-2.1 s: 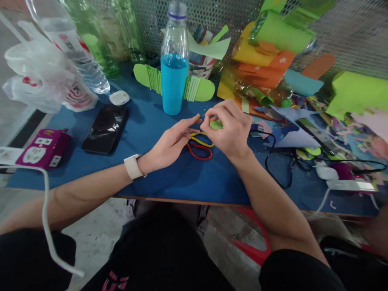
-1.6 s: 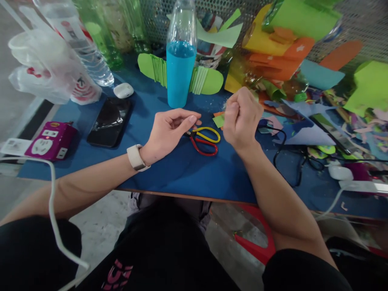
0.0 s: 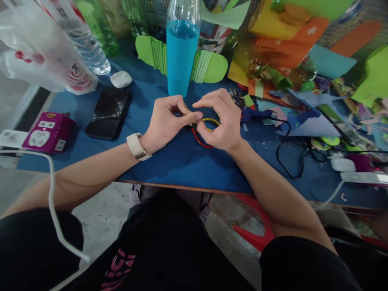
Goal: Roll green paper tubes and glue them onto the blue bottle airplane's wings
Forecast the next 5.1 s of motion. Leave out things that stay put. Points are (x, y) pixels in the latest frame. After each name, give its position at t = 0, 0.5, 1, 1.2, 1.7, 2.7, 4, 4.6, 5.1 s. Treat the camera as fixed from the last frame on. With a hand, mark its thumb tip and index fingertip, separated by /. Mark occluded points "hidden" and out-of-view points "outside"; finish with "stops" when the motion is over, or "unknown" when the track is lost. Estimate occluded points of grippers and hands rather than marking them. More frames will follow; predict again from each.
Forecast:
left hand: (210, 115)/(187, 121) (204, 98)/(197, 114) (210, 108)/(195, 128) (205, 104)/(197, 124) (204, 118)/(200, 132) (212, 139)/(197, 153) (217, 150)/(198, 159) (215, 149)/(200, 158) (213, 141)/(200, 151)
right hand: (194, 120)/(190, 110) (195, 115)/(193, 99) (198, 110)/(193, 107) (199, 105)/(196, 106) outside/(314, 75) (192, 103)/(195, 89) (182, 105)/(190, 90) (195, 108)/(196, 102) (199, 113)/(204, 118)

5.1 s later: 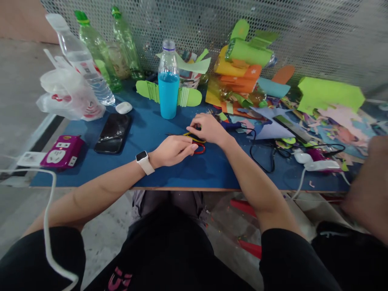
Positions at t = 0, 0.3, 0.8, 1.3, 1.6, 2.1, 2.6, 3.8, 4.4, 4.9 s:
blue glue gun with green tag: (228, 125) (228, 125) (228, 125) (228, 125) (225, 124) (227, 113) (225, 106) (202, 114) stops
left hand: (197, 145)/(190, 156) (196, 141)/(189, 154) (196, 142)/(190, 154) (175, 107)/(184, 134) (177, 108)/(184, 133) (178, 109)/(184, 134) (188, 118)/(186, 118) (175, 109)/(175, 109) (175, 109)/(173, 108) (174, 107)/(170, 110)
right hand: (187, 128)/(191, 132) (184, 136)/(187, 135) (198, 138)/(197, 137) (235, 128)/(226, 120) (231, 129)/(223, 119) (230, 120)/(228, 107) (213, 103)/(218, 116) (193, 114)/(190, 125) (194, 116)/(192, 127) (195, 116)/(197, 128)

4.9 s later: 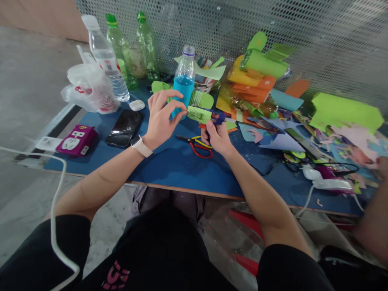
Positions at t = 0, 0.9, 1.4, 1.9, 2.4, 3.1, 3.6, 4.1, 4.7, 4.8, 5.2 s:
blue glue gun with green tag: (216, 119) (226, 114) (227, 114) (225, 115) (227, 114) (230, 112) (230, 109) (231, 107) (227, 111) stops
left hand: (186, 109)/(182, 112) (182, 105)/(180, 109) (185, 108)/(181, 111) (190, 113)/(182, 115) (189, 110)/(187, 116) (193, 117)/(187, 122) unknown
right hand: (207, 119)/(206, 131) (218, 112)/(216, 125) (219, 111)/(214, 125) (217, 112)/(216, 124) (218, 110)/(214, 123) (222, 108)/(216, 119) (220, 108)/(227, 115) (222, 108)/(225, 116) (218, 109)/(225, 119) (218, 110)/(224, 119) (215, 111)/(221, 120)

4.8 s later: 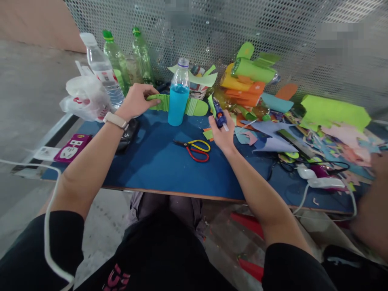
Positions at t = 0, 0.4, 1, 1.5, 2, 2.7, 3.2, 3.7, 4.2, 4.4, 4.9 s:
left hand: (164, 103)/(158, 99) (162, 105)/(156, 106) (161, 108)/(158, 100) (163, 108)/(155, 101) (160, 110)/(156, 98) (161, 109)/(154, 104) (163, 107)/(155, 102) (166, 111)/(157, 100) (171, 110)/(160, 100) (170, 110)/(161, 99) (170, 105)/(162, 95)
right hand: (211, 116)/(218, 123) (208, 117)/(215, 124) (206, 118)/(213, 125) (205, 119)/(213, 125) (204, 120)/(212, 126) (205, 119)/(212, 125) (207, 118)/(215, 125) stops

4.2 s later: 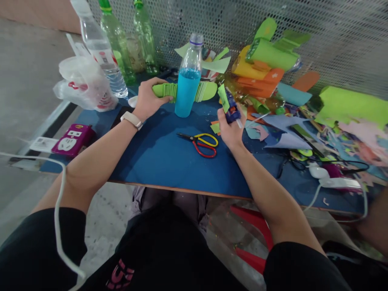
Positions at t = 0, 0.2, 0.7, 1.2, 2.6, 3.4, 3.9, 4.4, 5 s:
blue glue gun with green tag: (231, 108) (231, 108) (230, 108) (245, 100) hidden (233, 121) (233, 128) (226, 131) (226, 131)
left hand: (176, 99)/(165, 87) (175, 99)/(165, 86) (175, 94)/(166, 82) (193, 113)/(199, 111) (202, 132)/(200, 136) (203, 134)/(201, 138) (206, 148)/(206, 147) (206, 141)/(203, 143) (227, 96)/(224, 105)
right hand: (220, 109)/(222, 115) (220, 109)/(223, 116) (219, 108)/(225, 116) (230, 104)/(236, 109) unknown

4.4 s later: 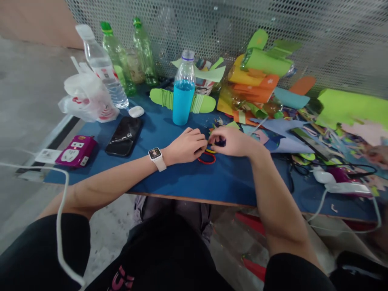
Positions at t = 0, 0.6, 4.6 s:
red and yellow handled scissors: (207, 154) (209, 152) (178, 149)
left hand: (204, 148)/(202, 150) (223, 104)/(219, 113) unknown
right hand: (211, 146)/(210, 143) (206, 155)/(203, 149) (183, 143)/(192, 151)

